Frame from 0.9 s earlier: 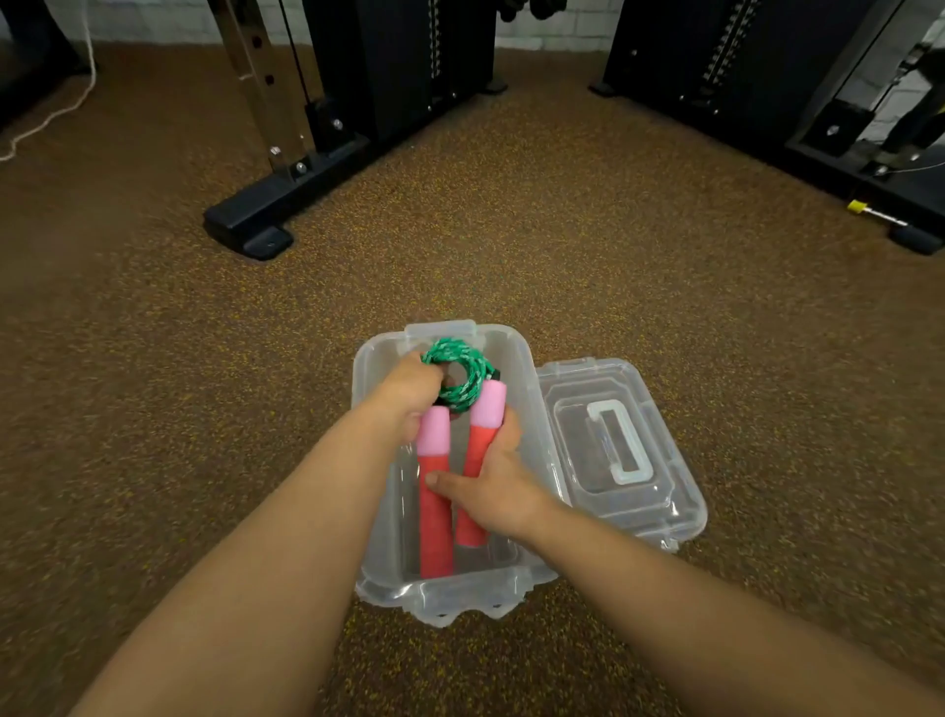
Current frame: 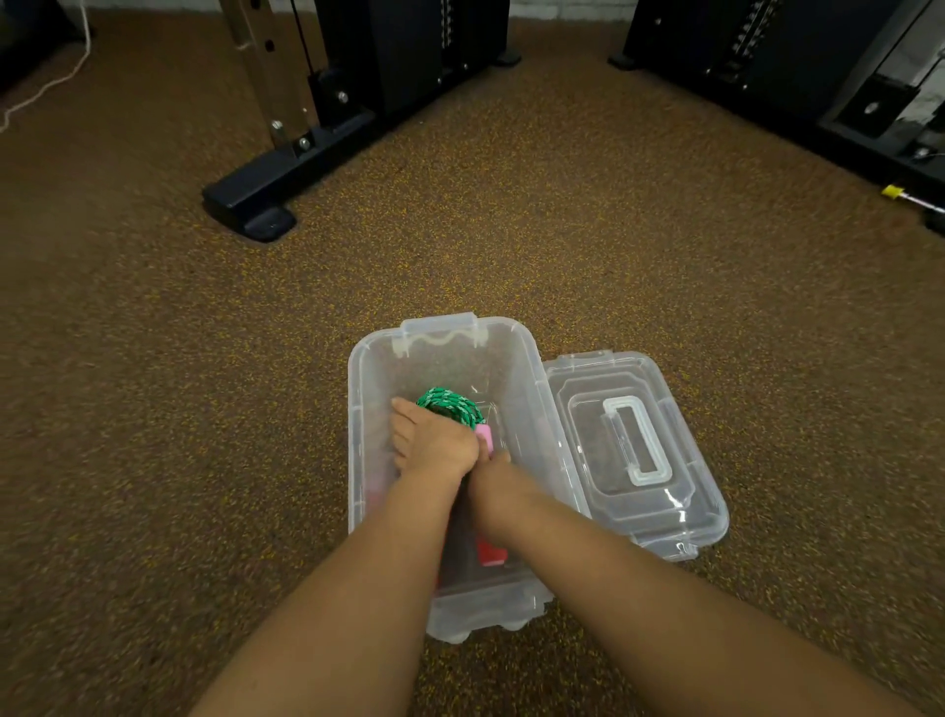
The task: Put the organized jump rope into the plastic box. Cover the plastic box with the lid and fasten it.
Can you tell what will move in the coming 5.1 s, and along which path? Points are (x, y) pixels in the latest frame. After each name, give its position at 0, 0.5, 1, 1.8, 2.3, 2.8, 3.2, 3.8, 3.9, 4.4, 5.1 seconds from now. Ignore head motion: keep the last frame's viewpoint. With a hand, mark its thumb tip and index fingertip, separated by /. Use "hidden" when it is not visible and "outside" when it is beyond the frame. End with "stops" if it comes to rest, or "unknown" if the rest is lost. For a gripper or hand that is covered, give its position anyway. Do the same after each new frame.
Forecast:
green jump rope with red and pink handles: (470, 429) (467, 485) stops
clear plastic box: (458, 473) (458, 473) (462, 477) (468, 496) stops
clear lid with white handle: (632, 448) (632, 448) (632, 448) (634, 450) (665, 464) (681, 357) (482, 408) (465, 469) (467, 469) (465, 464) (472, 460)
left hand: (467, 428)/(393, 409) (392, 406)/(373, 326) (380, 427)/(354, 384) (613, 498)/(568, 441) (629, 491)/(580, 471) (624, 378)/(600, 359) (401, 417)/(404, 403) (364, 492)/(369, 481) (370, 490)/(371, 486) (369, 465)/(381, 471) (517, 416)/(449, 336)
right hand: (482, 505)/(487, 436) (549, 415)/(555, 365) (545, 442)/(541, 428) (698, 489)/(700, 455) (722, 469)/(718, 470) (756, 378)/(734, 366) (582, 424)/(557, 430) (554, 493)/(547, 443) (551, 490)/(541, 451) (556, 493)/(537, 475) (508, 293)/(499, 334)

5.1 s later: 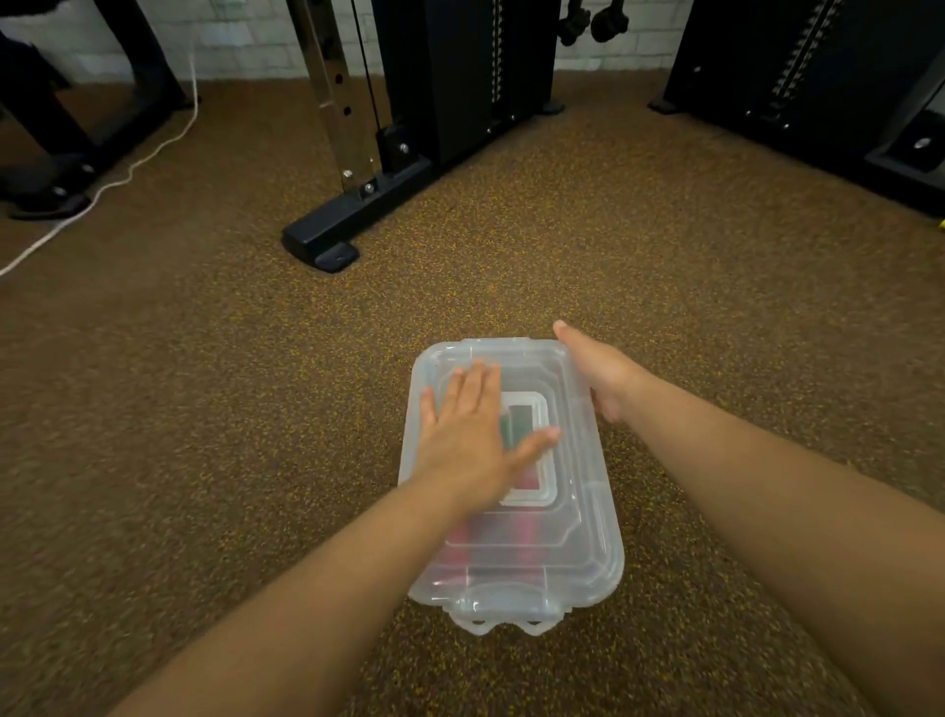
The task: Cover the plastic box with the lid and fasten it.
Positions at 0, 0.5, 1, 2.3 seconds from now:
left hand: (553, 427)/(493, 356) (570, 482)/(501, 360) (566, 481)/(505, 363) (489, 633)/(511, 496)
right hand: (547, 320)/(538, 357) (514, 360)/(508, 349) (522, 349)/(519, 332) (536, 648)/(528, 504)

